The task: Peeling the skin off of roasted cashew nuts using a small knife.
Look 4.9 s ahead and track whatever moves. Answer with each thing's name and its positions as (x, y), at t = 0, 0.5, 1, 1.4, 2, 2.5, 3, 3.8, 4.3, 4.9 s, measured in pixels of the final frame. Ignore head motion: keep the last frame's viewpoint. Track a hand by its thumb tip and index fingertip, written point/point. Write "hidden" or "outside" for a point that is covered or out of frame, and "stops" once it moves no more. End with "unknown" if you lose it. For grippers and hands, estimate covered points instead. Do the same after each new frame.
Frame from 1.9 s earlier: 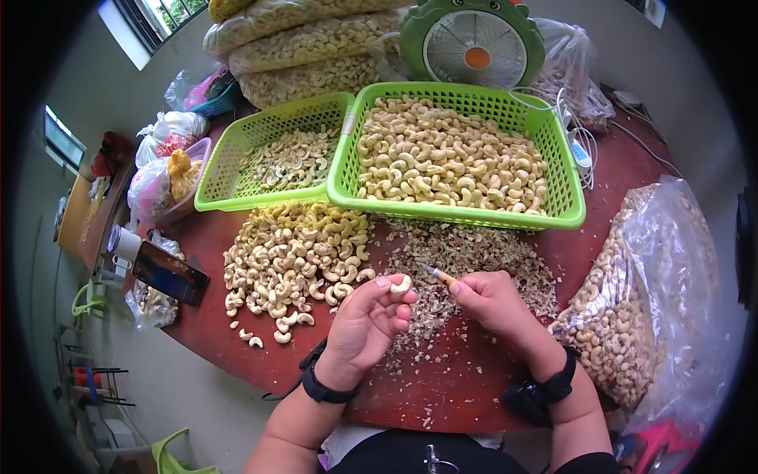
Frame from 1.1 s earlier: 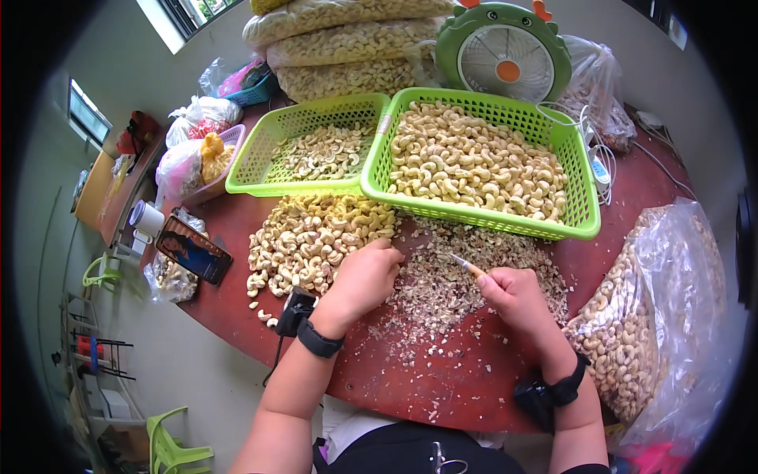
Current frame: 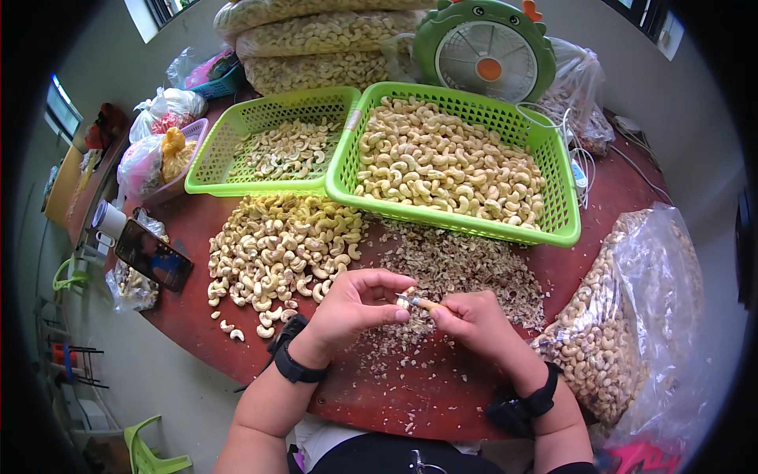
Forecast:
small wooden-handled knife: (425, 303) (428, 299) (432, 292) (431, 294) (428, 297) (432, 290) (432, 297) (444, 290) (445, 288) (432, 296)
cashew nut: (405, 297) (406, 291) (402, 293) (406, 282) (401, 293) (403, 288) (407, 288) (414, 278) stops
left hand: (405, 315)/(411, 284) (405, 304)/(410, 277) (391, 291)/(402, 289) (400, 286)/(411, 273) (405, 296)/(405, 283) (407, 296)/(404, 283) (408, 298)/(403, 292) (406, 286)/(407, 272) (405, 286)/(409, 266) (406, 295)/(403, 270)
right hand: (434, 314)/(445, 323) (437, 310)/(447, 320) (440, 307)/(451, 318) (439, 304)/(448, 317) (437, 306)/(451, 317) (442, 302)/(456, 315) (440, 308)/(453, 318) (450, 300)/(465, 320) (450, 300)/(463, 320) (441, 312)/(448, 320)

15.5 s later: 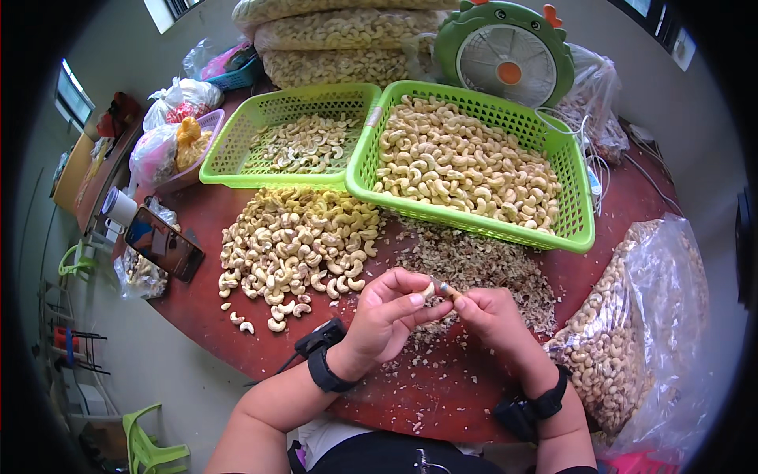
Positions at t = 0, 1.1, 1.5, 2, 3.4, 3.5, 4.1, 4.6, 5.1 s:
small wooden-handled knife: (451, 292) (460, 278) (454, 288) (452, 287) (443, 299) (442, 298) (473, 273) (464, 278) (451, 291)
cashew nut: hidden (383, 268) (390, 256) (381, 262) (422, 281) (420, 283) (404, 309) hidden hidden
cashew nut: hidden hidden hidden hidden hidden hidden hidden (359, 263) (389, 273)
left hand: (421, 295)/(423, 283) (378, 272)/(385, 263) (378, 264)/(387, 250) (366, 271)/(376, 253) (415, 293)/(424, 270) (415, 294)/(422, 271) (391, 326)/(390, 298) (355, 281)/(352, 272) (382, 280)/(384, 270)
right hand: (455, 304)/(462, 319) (468, 291)/(481, 310) (460, 301)/(475, 317) (462, 300)/(473, 316) (450, 311)/(458, 325) (450, 310)/(457, 324) (476, 286)/(484, 306) (472, 289)/(483, 308) (459, 305)/(470, 319)

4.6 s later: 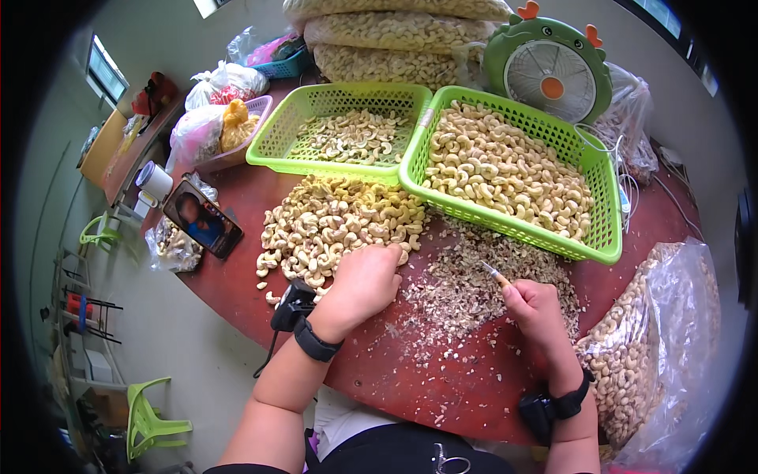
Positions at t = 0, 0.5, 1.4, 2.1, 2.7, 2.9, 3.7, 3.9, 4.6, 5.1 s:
small wooden-handled knife: (500, 278) (487, 290) (478, 298) (477, 298) (476, 297) (483, 295) (473, 295) stops
cashew nut: (402, 255) (433, 266) (463, 277) (455, 275) (457, 277) (464, 273) (455, 274) (451, 275) (450, 275) (456, 276)
left hand: (397, 272)/(394, 264) (426, 272)/(428, 263) (456, 288)/(463, 262) (450, 285)/(448, 264) (453, 285)/(446, 268) (453, 283)/(454, 261) (451, 284)/(448, 264) (449, 284)/(443, 268) (447, 281)/(446, 265) (453, 289)/(453, 263)
right hand: (506, 289)/(514, 309) (493, 303)/(501, 318) (486, 310)/(492, 325) stops

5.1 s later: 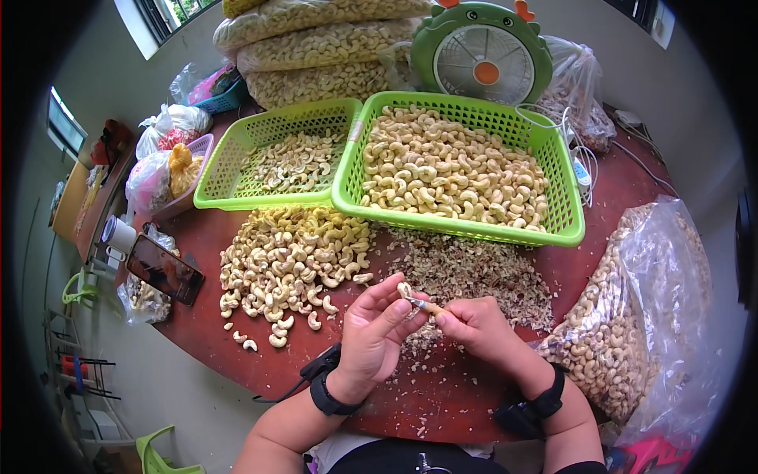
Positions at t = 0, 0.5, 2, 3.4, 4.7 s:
small wooden-handled knife: (430, 307) (431, 308) (433, 305) (432, 311) (460, 279)
left hand: (404, 304)/(401, 277) (406, 308)/(403, 280) (404, 304)/(401, 286) (410, 308)/(411, 293) (371, 281)/(372, 270)
right hand: (438, 319)/(449, 331) (439, 320)/(453, 332) (441, 316)/(456, 329) (440, 319)/(451, 333) (468, 291)/(482, 308)

